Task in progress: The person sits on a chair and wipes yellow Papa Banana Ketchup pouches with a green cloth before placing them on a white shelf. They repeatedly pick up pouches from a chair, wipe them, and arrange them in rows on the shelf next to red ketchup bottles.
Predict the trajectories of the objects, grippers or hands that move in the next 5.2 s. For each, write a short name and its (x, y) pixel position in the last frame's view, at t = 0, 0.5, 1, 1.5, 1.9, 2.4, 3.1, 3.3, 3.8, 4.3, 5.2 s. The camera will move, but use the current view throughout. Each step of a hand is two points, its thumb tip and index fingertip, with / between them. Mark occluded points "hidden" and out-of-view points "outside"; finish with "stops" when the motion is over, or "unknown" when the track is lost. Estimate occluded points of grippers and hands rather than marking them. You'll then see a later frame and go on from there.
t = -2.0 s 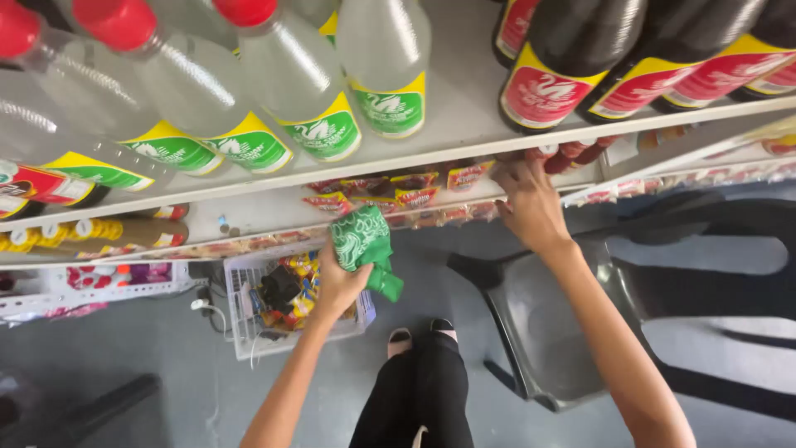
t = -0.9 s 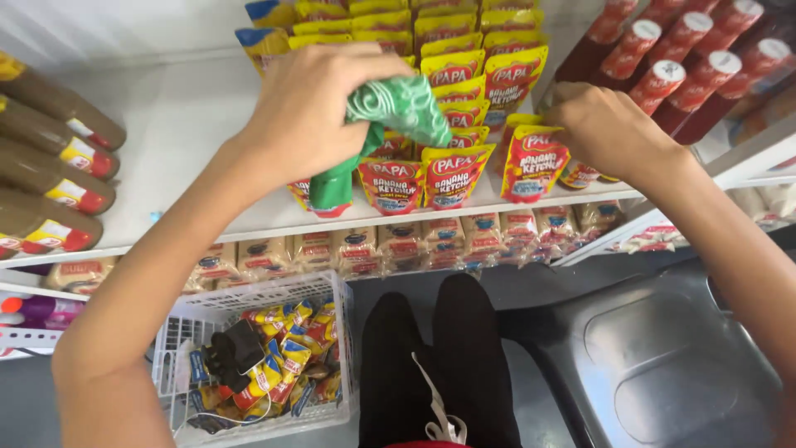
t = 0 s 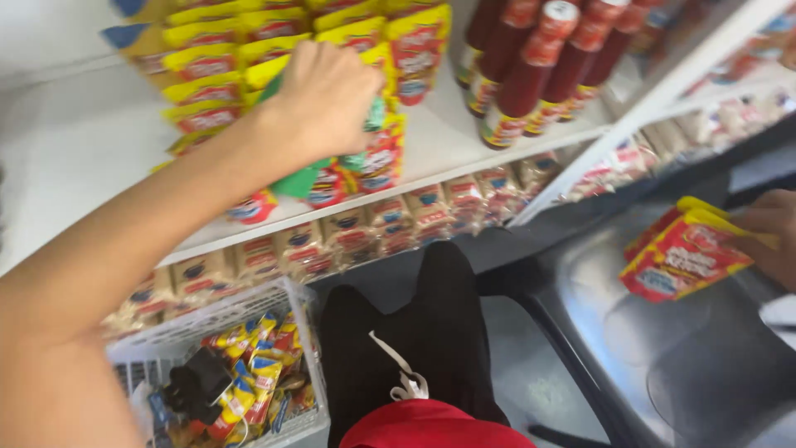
green patterned cloth: (330, 156) (295, 162) (480, 205) (630, 240) (647, 266) (600, 251) (576, 244) (553, 235) (293, 245) (175, 267) (188, 269)
small bunch of banana ketchup pouches: (682, 251) (710, 265) (714, 257) (725, 262) stops
yellow-red banana ketchup pouch: (379, 156) (350, 158) (497, 235) (645, 313) (731, 317) (746, 318) (731, 327) stops
large bunch of banana ketchup pouches: (417, 47) (417, 47) (417, 47) (417, 47) (417, 47) (417, 47) (417, 47) (417, 47) (417, 47) (417, 47) (418, 22)
right hand: (731, 245)/(730, 235) (752, 273)/(764, 259) (738, 269)/(758, 247) (639, 298)/(667, 291) (724, 300)/(760, 310) (736, 307)/outside (700, 274)/(781, 297) (586, 248)/(629, 244) (399, 77)/(396, 53) (435, 45)/outside (424, 26)/outside

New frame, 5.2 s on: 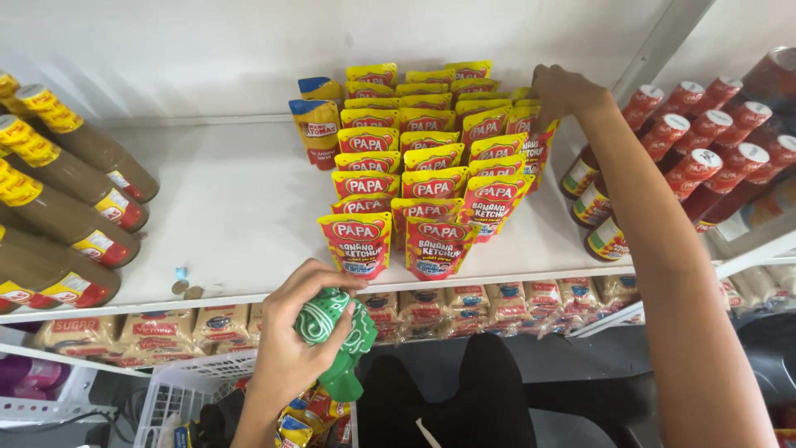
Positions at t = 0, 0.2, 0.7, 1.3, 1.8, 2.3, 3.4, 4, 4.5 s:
green patterned cloth: (338, 333) (341, 338) (338, 353) (414, 387) (488, 414) (589, 439) (601, 446) (529, 434) (497, 428)
large bunch of banana ketchup pouches: (532, 134) (536, 137) (563, 114) (655, 152) outside outside (786, 430) outside outside
left hand: (356, 315)/(363, 287) (360, 317)/(366, 289) (356, 332)/(363, 305) (431, 372)/(444, 353) (507, 400)/(527, 385) (608, 435)/(648, 418) (620, 435)/(647, 408) (544, 418)/(565, 386) (511, 411)/(527, 378)
right hand: (538, 139)/(540, 95) (544, 126)/(541, 100) (585, 93)/(577, 62) (699, 136)/(665, 118) outside outside outside (620, 332)/(606, 297) (492, 189)/(473, 139)

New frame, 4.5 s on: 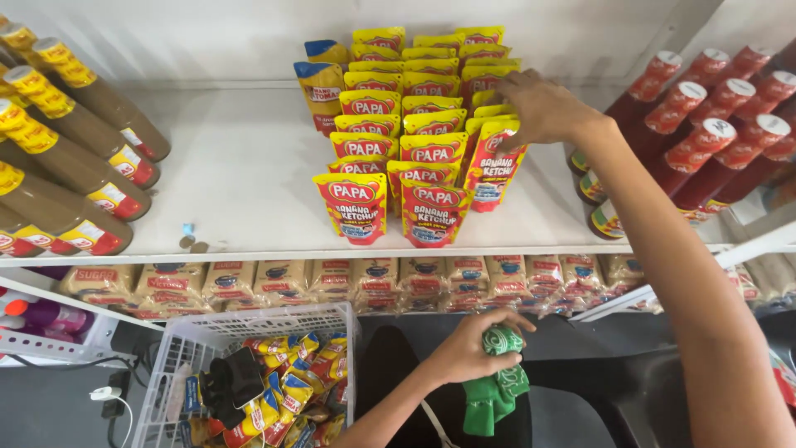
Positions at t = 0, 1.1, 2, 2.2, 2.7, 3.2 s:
green patterned cloth: (498, 376) (549, 409) (579, 432) (563, 422) (536, 401) (530, 394)
stack of banana ketchup pouches: (494, 162) (737, 387) outside outside outside outside
left hand: (512, 361)/(530, 331) (569, 398)/(595, 371) (598, 424)/(622, 404) (582, 412)/(604, 391) (556, 388)/(575, 366) (547, 380)/(565, 356)
right hand: (507, 153)/(491, 102) outside outside outside outside outside

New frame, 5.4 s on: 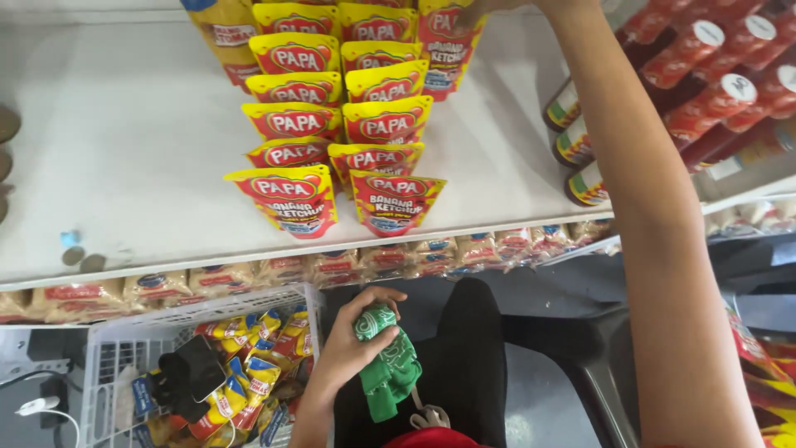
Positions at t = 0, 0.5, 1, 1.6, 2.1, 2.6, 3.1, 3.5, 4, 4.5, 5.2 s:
green patterned cloth: (387, 357) (387, 366) (430, 395) outside outside outside outside (633, 374) (567, 382) (629, 345) (567, 384)
bunch of banana ketchup pouches: hidden hidden hidden (755, 397) (724, 397) stops
single Papa banana ketchup pouch: hidden hidden hidden hidden hidden hidden (694, 338) (584, 293) (577, 293) (558, 343) (530, 373)
left hand: (394, 335)/(404, 301) (394, 345)/(402, 312) (440, 373)/(454, 338) (563, 436)/(594, 415) (652, 440)/(662, 401) (726, 426)/(730, 363) (671, 356)/(679, 327) (556, 321)/(552, 280) (545, 329)/(546, 270) (525, 345)/(528, 289) (521, 424)/(539, 339)

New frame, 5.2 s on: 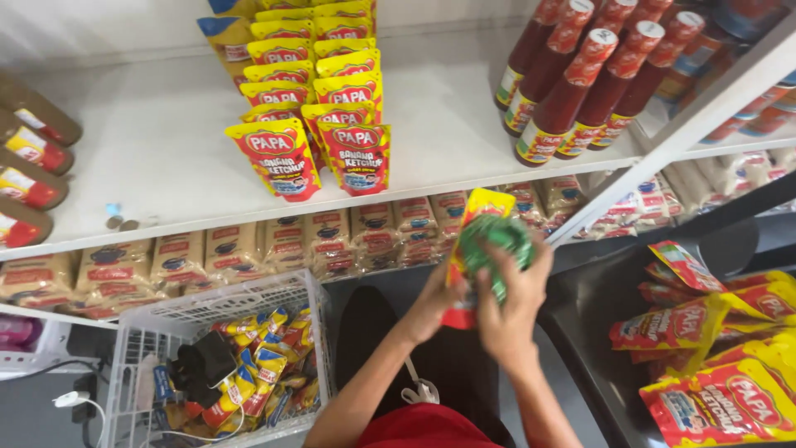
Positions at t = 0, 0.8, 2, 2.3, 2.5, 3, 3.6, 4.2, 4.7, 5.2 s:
green patterned cloth: (495, 249) (557, 148) outside outside outside outside outside outside outside (495, 19)
single Papa banana ketchup pouch: (475, 255) (488, 181) outside (474, 14) (472, 14) (475, 9) (468, 7) (470, 10) outside (458, 7)
left hand: (465, 282)/(486, 239) (488, 193)/(494, 154) (454, 223)/(446, 178) (460, 226)/(457, 184) (471, 197)/(468, 152) (484, 53)/(447, 43) (484, 59)/(458, 40) (476, 56)/(438, 40) (466, 53)/(434, 32) (525, 66)/(490, 27)
right hand: (477, 265)/(475, 240) (542, 152)/(558, 105) outside outside outside outside outside outside outside (488, 35)/(517, 28)

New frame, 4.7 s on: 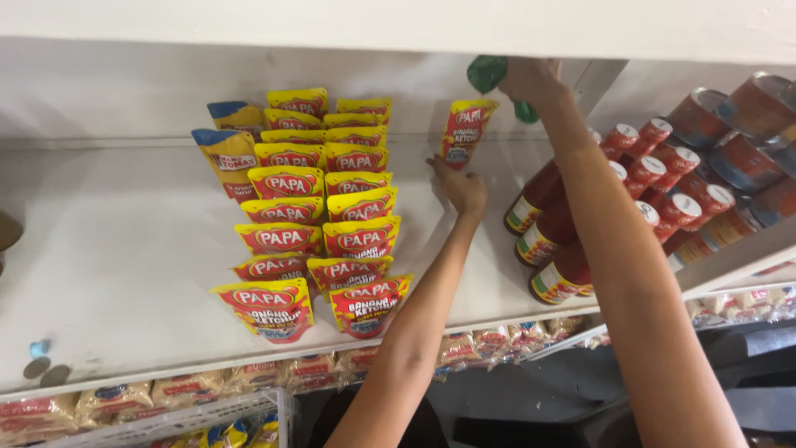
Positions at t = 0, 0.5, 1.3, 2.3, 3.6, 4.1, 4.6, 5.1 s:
green patterned cloth: (494, 77) (521, 205) outside (441, 435) outside outside (618, 447) (624, 419)
single Papa banana ketchup pouch: (465, 133) (462, 140) (457, 151) (457, 151) (457, 151) (457, 151) (457, 151) hidden
single Papa banana ketchup pouch: hidden hidden outside (420, 372) outside (505, 428) (646, 357) (478, 139)
left hand: (466, 179)/(436, 157) (542, 237)/(510, 200) outside/(678, 445) (384, 419)/(412, 403) outside/(409, 414) (487, 434)/(476, 381) (616, 357)/(597, 317) (459, 147)/(447, 125)
right hand: (494, 106)/(489, 88) (515, 222)/(541, 212) outside (410, 443)/(425, 431) outside/(454, 439) outside/(547, 420) (643, 405)/(603, 368) (637, 421)/(621, 382)

